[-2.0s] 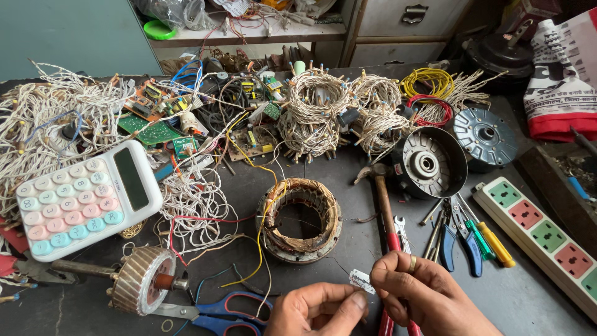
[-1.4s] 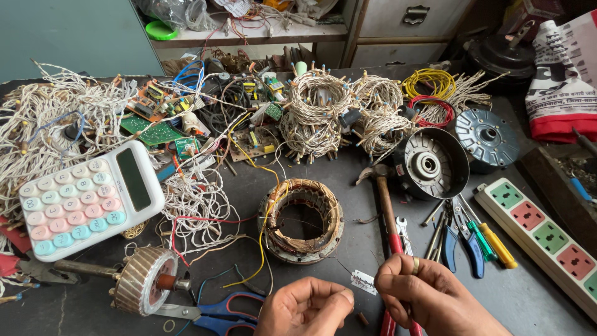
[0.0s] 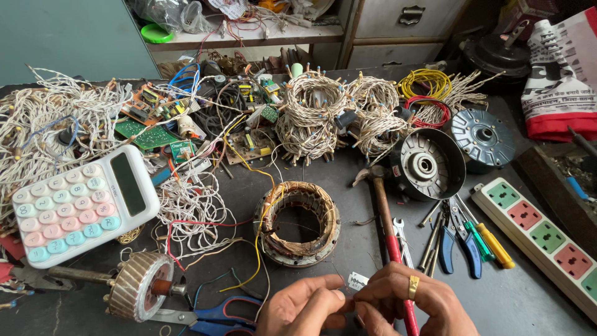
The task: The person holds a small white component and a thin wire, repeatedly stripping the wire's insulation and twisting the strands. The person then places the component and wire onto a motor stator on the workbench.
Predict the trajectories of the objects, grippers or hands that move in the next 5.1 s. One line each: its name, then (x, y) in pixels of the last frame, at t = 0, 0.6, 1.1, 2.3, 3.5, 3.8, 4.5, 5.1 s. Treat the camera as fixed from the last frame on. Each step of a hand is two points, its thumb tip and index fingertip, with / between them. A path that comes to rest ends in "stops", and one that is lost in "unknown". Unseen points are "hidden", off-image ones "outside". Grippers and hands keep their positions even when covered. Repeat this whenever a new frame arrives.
thin copper wire: (345, 287) (349, 274) (360, 281) (351, 273) (356, 271) (358, 274) (357, 275) (367, 274)
left hand: (336, 292)/(342, 285) (344, 287)/(351, 291) (350, 275)/(339, 276) (347, 279)/(333, 263) (346, 273)/(334, 260) (344, 269)/(333, 258) (351, 278)/(336, 263) (355, 289)/(339, 266)
right hand: (362, 310)/(362, 305) (391, 289)/(386, 284) (388, 285)/(382, 284) (393, 276)/(375, 282) (383, 266)/(374, 264) (384, 279)/(380, 258) (387, 277)/(383, 265) (395, 263)/(391, 257)

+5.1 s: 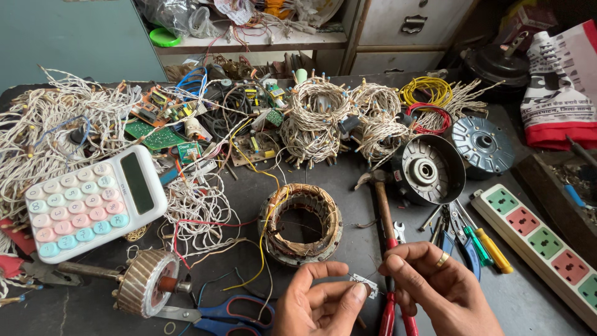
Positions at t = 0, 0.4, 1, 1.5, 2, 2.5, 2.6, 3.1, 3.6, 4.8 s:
thin copper wire: (371, 275) (367, 284) (350, 273) (347, 270) (356, 273) (359, 277) (358, 275) (368, 273) (368, 280) (366, 280)
left hand: (360, 289)/(343, 268) (359, 296)/(347, 275) (353, 290)/(357, 280) (348, 279)/(362, 281) (343, 264)/(356, 273) (349, 269)/(358, 278) (350, 268)/(358, 277) (357, 276)/(358, 268) (364, 291)/(354, 265) (360, 302)/(345, 267)
right hand: (399, 265)/(394, 260) (410, 271)/(404, 267) (388, 325)/(397, 310) (368, 297)/(382, 255) (367, 310)/(364, 276) (362, 303)/(360, 283) (370, 296)/(366, 283) (387, 263)/(380, 265) (387, 265)/(380, 270) (404, 280)/(403, 243)

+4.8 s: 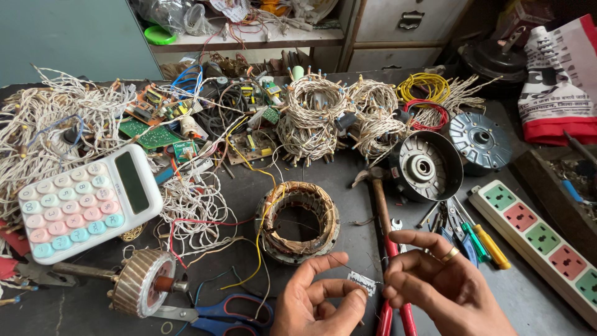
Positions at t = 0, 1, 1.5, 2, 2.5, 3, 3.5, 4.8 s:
thin copper wire: (364, 278) (362, 274) (364, 275) (365, 270) (366, 258) (362, 252) (364, 249) (373, 259)
left hand: (358, 300)/(343, 265) (359, 290)/(354, 267) (353, 276)/(357, 273) (351, 273)/(352, 270) (353, 266)/(359, 262) (350, 260)/(354, 253) (350, 259)/(355, 251) (355, 263)/(361, 264)
right hand: (402, 277)/(401, 241) (389, 291)/(394, 236) (382, 282)/(392, 231) (389, 291)/(397, 262) (387, 263)/(384, 233) (388, 247)/(384, 232) (373, 295)/(373, 278) (406, 270)/(396, 258)

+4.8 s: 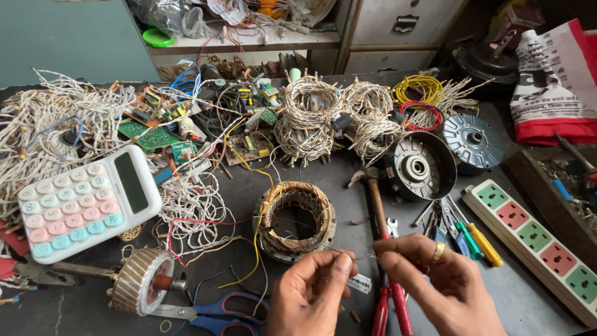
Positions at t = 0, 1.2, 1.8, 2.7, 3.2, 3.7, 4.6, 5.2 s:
thin copper wire: (364, 257) (341, 270) (337, 272) (350, 294) (341, 290) (333, 286) (344, 298) (330, 311)
left hand: (346, 261)/(352, 262) (356, 282)/(358, 295) (354, 295)/(357, 302) (358, 305)/(352, 309) (361, 309)/(352, 317) (323, 269)/(327, 269) (329, 270)/(332, 270) (314, 302)/(318, 294)
right hand: (396, 267)/(387, 255) (385, 305)/(386, 294) (373, 310)/(376, 308) (390, 251)/(393, 251) (350, 287)/(342, 290) (343, 296)/(343, 294) (349, 328)/(365, 324) (361, 322)/(368, 307)

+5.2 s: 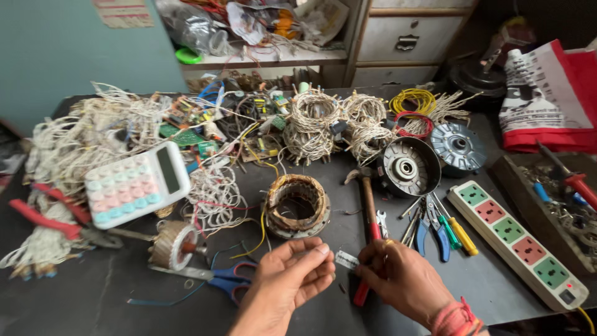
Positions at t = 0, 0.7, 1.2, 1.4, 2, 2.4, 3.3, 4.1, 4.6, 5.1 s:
small razor blade: (347, 260) (347, 260) (347, 260) (347, 260) (347, 260) (347, 260) (342, 240) (345, 220) (346, 214) (348, 214)
thin copper wire: (332, 259) (325, 260) (354, 259) (339, 255) (328, 234) (322, 225) (314, 233) (328, 216) (334, 217) (335, 219)
left hand: (319, 251)/(322, 247) (320, 265)/(321, 247) (354, 270)/(350, 239) (340, 263)/(334, 232) (327, 240)/(324, 214) (320, 229)/(318, 207) (320, 245)/(318, 210) (327, 249)/(321, 218) (324, 240)/(326, 229) (327, 242)/(330, 232)
right hand: (357, 271)/(362, 261) (370, 268)/(372, 248) (376, 274)/(374, 264) (358, 269)/(365, 259) (329, 238)/(340, 187) (338, 231)/(339, 211) (342, 250)/(347, 230) (354, 231)/(351, 219) (356, 222)/(355, 208) (355, 223)/(355, 212)

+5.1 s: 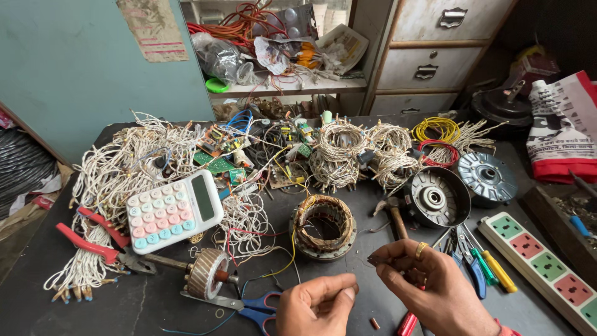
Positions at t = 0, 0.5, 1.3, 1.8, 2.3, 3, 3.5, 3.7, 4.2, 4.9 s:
small razor blade: (373, 260) (373, 263) (358, 279) hidden hidden (368, 271) (359, 285) (362, 281) (354, 293) (354, 290)
thin copper wire: (360, 265) (342, 268) (354, 284) (356, 288) (359, 292) (353, 269) (352, 274) (352, 276) (352, 278) (355, 283)
left hand: (351, 289)/(354, 277) (333, 280)/(328, 281) (357, 303)/(352, 266) (358, 305)/(353, 270) (358, 311)/(354, 271) (351, 287)/(353, 276) (356, 297)/(334, 265) (353, 300)/(354, 285) (354, 299)/(357, 290) (356, 300)/(359, 290)
right hand: (380, 271)/(380, 259) (381, 272)/(383, 263) (371, 294)/(359, 278) (371, 303)/(358, 290) (373, 303)/(358, 286) (381, 285)/(378, 268) (379, 300)/(366, 281) (378, 292)/(369, 277) (369, 303)/(358, 284) (369, 296)/(359, 284)

